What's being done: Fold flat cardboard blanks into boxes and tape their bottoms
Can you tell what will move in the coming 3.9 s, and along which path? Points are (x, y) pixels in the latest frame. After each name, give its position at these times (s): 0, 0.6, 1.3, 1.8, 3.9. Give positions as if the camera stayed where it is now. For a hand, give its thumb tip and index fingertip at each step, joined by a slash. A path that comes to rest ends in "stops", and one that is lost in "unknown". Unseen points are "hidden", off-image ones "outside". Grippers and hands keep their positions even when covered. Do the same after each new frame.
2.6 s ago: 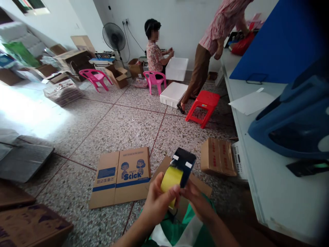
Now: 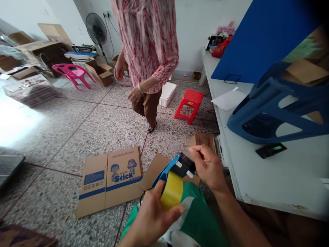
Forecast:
blue tape dispenser with yellow tape roll: (175, 181) (175, 188) (173, 188) (169, 172) (148, 186)
left hand: (182, 208)/(172, 199) (185, 214)/(174, 201) (176, 193)/(170, 193) (156, 163)/(161, 172) unknown
right hand: (195, 149)/(193, 150) (200, 144)/(199, 148) (188, 157)/(189, 159) unknown

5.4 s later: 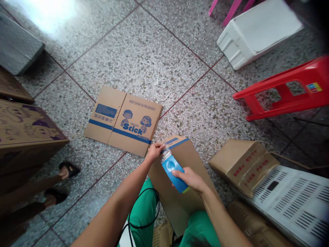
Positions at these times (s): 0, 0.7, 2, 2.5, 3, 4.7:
blue tape dispenser with yellow tape roll: (174, 172) (181, 178) hidden outside outside (212, 233)
brown cardboard box with blue print: (180, 182) (184, 184) (179, 177) (179, 175) (179, 174) (184, 178)
left hand: (165, 145)/(163, 148) (172, 149)/(172, 145) (172, 149)/(170, 145) (172, 148)/(169, 145) (172, 148)/(165, 150) (179, 154)/(175, 144)
right hand: (173, 171)/(174, 179) (181, 181)/(183, 188) unknown

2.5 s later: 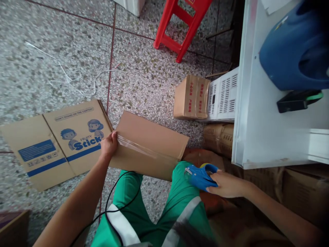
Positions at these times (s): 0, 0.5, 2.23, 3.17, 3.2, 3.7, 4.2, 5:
blue tape dispenser with yellow tape roll: (203, 177) (201, 177) (189, 163) (191, 163) (191, 164) (316, 168) (291, 158) hidden
brown cardboard box with blue print: (148, 147) (150, 146) (151, 147) (160, 147) (160, 147) (156, 149) stops
left hand: (115, 133)/(115, 133) (115, 133)/(115, 140) (123, 134)/(113, 129) (175, 166)/(178, 157) (175, 166)/(179, 157) (179, 167)/(183, 157) (165, 162)/(163, 149) (157, 161)/(157, 146)
right hand: (208, 188)/(217, 188) (204, 182)/(202, 179) (184, 161)/(183, 158) (190, 168)/(190, 173) (190, 168)/(190, 173) (290, 171)/(303, 172) (215, 170)/(227, 157) (165, 151)/(170, 143)

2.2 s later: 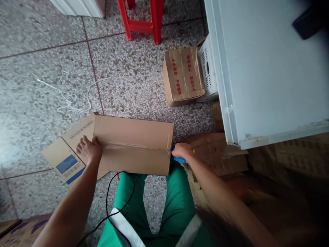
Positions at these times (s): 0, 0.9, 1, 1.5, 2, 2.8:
blue tape dispenser with yellow tape roll: (180, 154) (185, 153) (184, 155) outside (304, 115) hidden
left hand: (98, 139)/(90, 137) (164, 160)/(166, 149) (164, 160)/(167, 149) (166, 161)/(168, 149) (148, 158)/(143, 145) (140, 159)/(137, 143)
right hand: (174, 153)/(176, 150) (183, 159)/(188, 164) (183, 159)/(188, 164) (314, 140)/outside (192, 160)/(205, 139) (146, 147)/(151, 136)

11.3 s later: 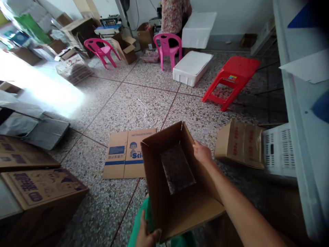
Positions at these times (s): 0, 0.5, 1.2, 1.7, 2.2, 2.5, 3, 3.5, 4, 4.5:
brown cardboard box with blue print: (180, 180) (188, 170) (196, 173) (190, 174) (195, 175) (194, 172) (195, 171) (195, 164) stops
left hand: (153, 216)/(139, 200) (158, 141)/(160, 136) (184, 170)/(181, 157) (178, 168)/(182, 159) (172, 197)/(174, 175) (171, 192)/(181, 178) (168, 193)/(173, 187) (176, 173)/(171, 169) (176, 162)/(166, 148) (171, 156)/(161, 147)
right hand: (195, 145)/(194, 141) (205, 145)/(212, 137) (237, 179)/(246, 173) (204, 174)/(205, 167) (211, 180)/(208, 170) (211, 178)/(209, 171) (183, 164)/(179, 156) (181, 164)/(178, 156) (207, 144)/(207, 136) (195, 172)/(194, 163)

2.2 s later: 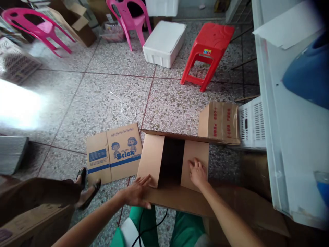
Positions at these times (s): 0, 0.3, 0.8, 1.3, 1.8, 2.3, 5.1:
brown cardboard box with blue print: (175, 172) (174, 168) (174, 168) (174, 160) (172, 160) (174, 160) (170, 162)
left hand: (149, 207)/(152, 178) (149, 200)/(159, 180) (145, 202)/(151, 193) (153, 176)/(149, 172) (156, 161)/(143, 149) (149, 155)/(137, 148) (151, 139)/(147, 137)
right hand: (192, 170)/(189, 161) (191, 169)/(189, 162) (161, 163)/(157, 154) (161, 161)/(157, 153) (182, 139)/(181, 129) (176, 166)/(174, 157) (196, 167)/(197, 172)

